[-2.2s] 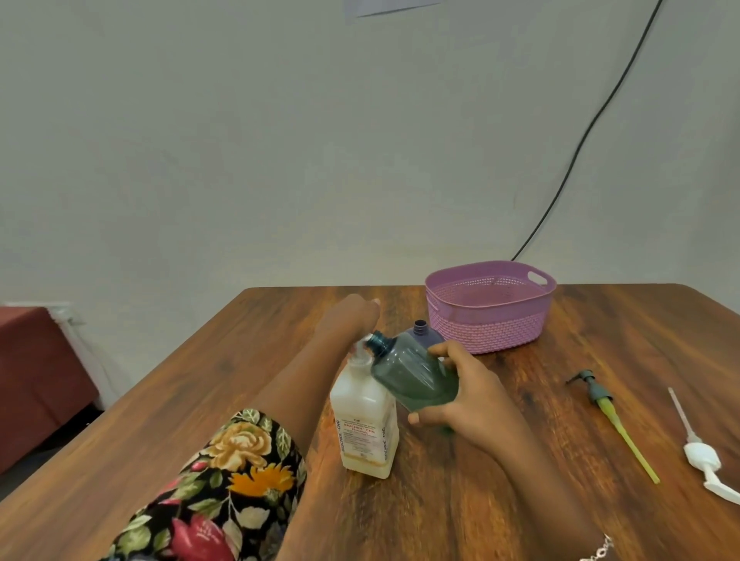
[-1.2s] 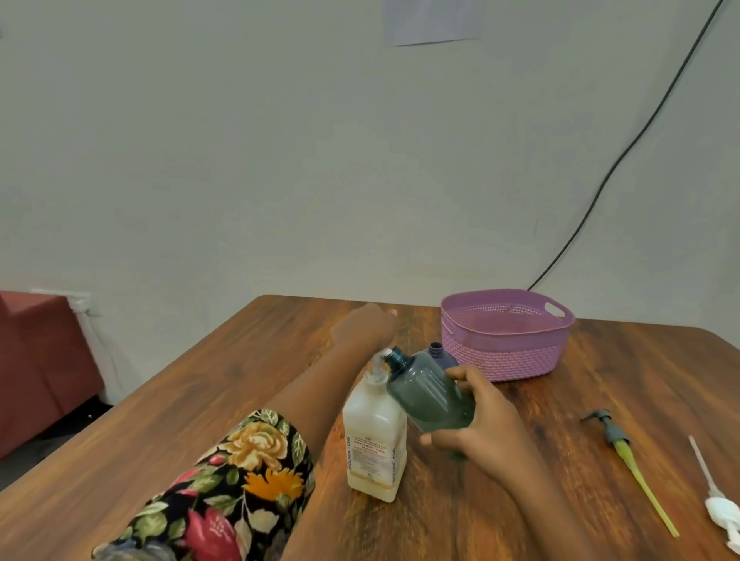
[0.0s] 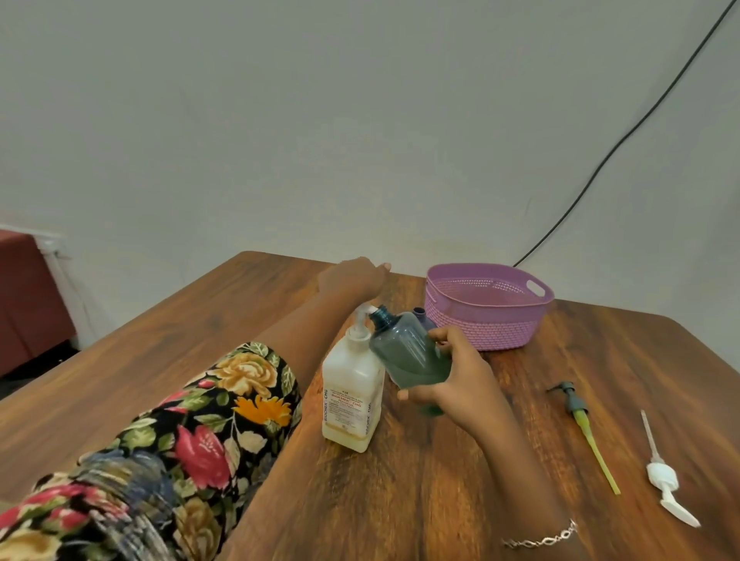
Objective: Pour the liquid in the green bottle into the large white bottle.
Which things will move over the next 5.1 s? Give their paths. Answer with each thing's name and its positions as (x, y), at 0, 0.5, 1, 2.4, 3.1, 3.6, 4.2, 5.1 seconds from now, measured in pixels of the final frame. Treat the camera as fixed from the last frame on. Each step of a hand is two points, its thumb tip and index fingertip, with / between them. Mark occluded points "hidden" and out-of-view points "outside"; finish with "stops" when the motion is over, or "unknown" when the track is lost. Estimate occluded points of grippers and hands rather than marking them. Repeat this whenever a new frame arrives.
left hand: (387, 262)/(361, 280) (381, 265)/(360, 285) (381, 274)/(359, 296) (376, 275)/(365, 286) (367, 281)/(348, 300) (375, 268)/(356, 286) (368, 268)/(351, 295) (366, 273)/(357, 291)

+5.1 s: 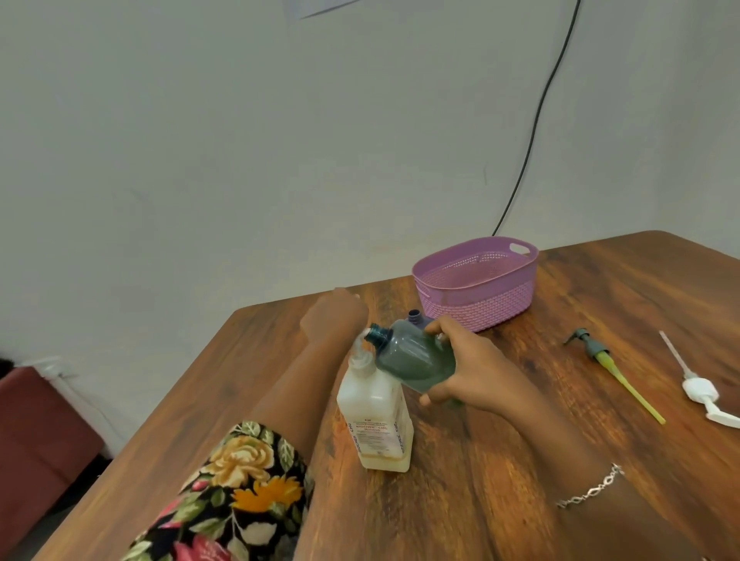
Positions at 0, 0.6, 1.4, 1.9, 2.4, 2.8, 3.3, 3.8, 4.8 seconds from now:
left hand: (350, 297)/(348, 317) (362, 315)/(347, 320) (359, 297)/(356, 322) (363, 293)/(355, 315) (372, 289)/(365, 319) (369, 288)/(362, 323) (369, 297)/(361, 330) (368, 298)/(361, 329) (367, 287)/(360, 324)

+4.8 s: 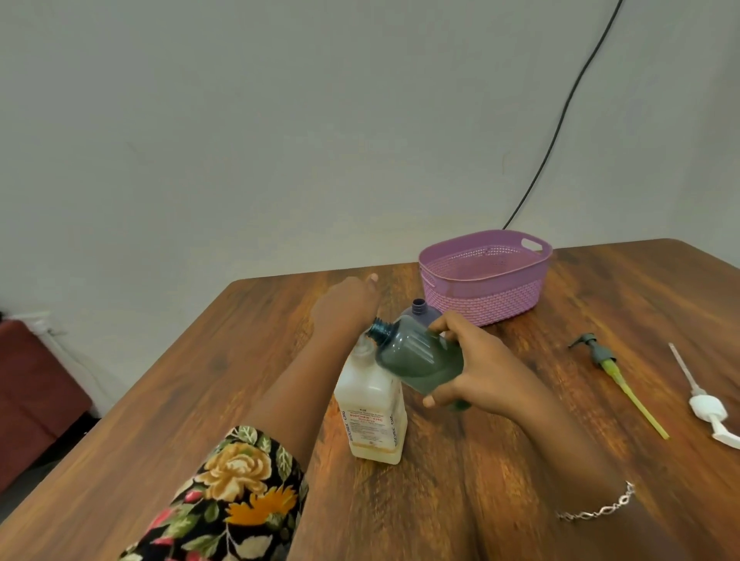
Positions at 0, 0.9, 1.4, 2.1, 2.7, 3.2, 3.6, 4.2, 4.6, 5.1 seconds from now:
left hand: (373, 271)/(362, 308) (376, 257)/(365, 297) (378, 259)/(366, 303) (383, 265)/(374, 305) (383, 267)/(373, 309) (380, 258)/(374, 307) (378, 251)/(372, 291) (384, 251)/(368, 299) (382, 256)/(374, 306) (375, 269)/(368, 310)

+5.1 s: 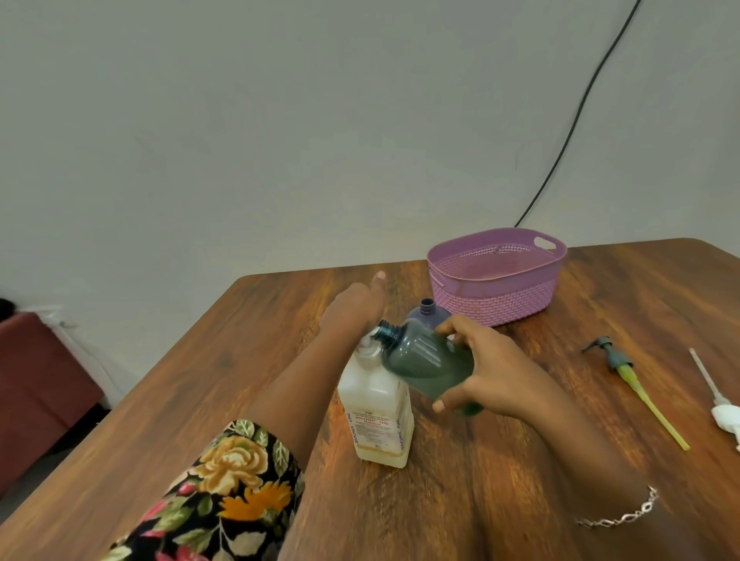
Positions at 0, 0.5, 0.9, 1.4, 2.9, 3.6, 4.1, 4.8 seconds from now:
left hand: (383, 268)/(375, 310) (382, 272)/(373, 313) (383, 266)/(374, 308) (384, 262)/(373, 302) (378, 257)/(369, 293) (385, 257)/(378, 300) stops

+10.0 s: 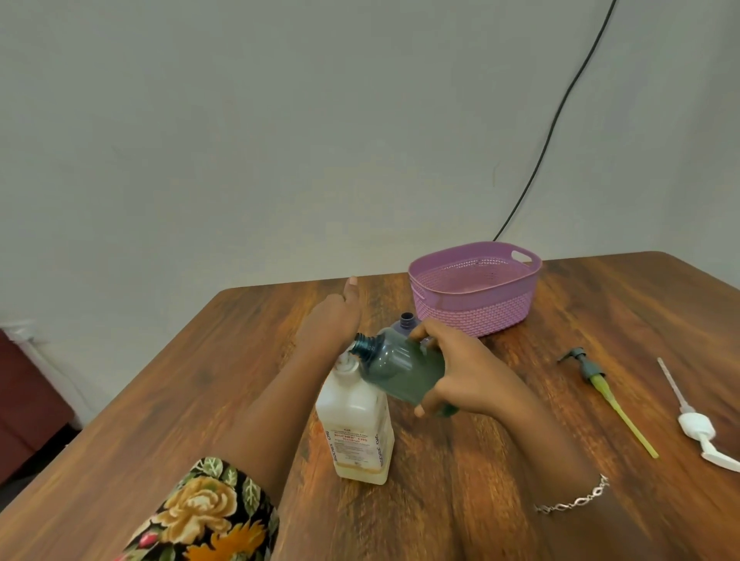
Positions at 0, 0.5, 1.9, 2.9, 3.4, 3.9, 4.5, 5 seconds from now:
green translucent bottle: (404, 370) (404, 366) (405, 374) (406, 392) (406, 381) stops
left hand: (355, 276)/(358, 321) (360, 276)/(363, 318) (356, 269)/(368, 314) (326, 282)/(370, 314) (349, 313)/(356, 350) (358, 328)/(369, 359) (358, 328)/(369, 359) (355, 333)/(367, 361)
right hand: (415, 414)/(405, 344) (417, 411)/(406, 343) (414, 417)/(405, 346) (404, 440)/(396, 363) (402, 420)/(398, 351) stops

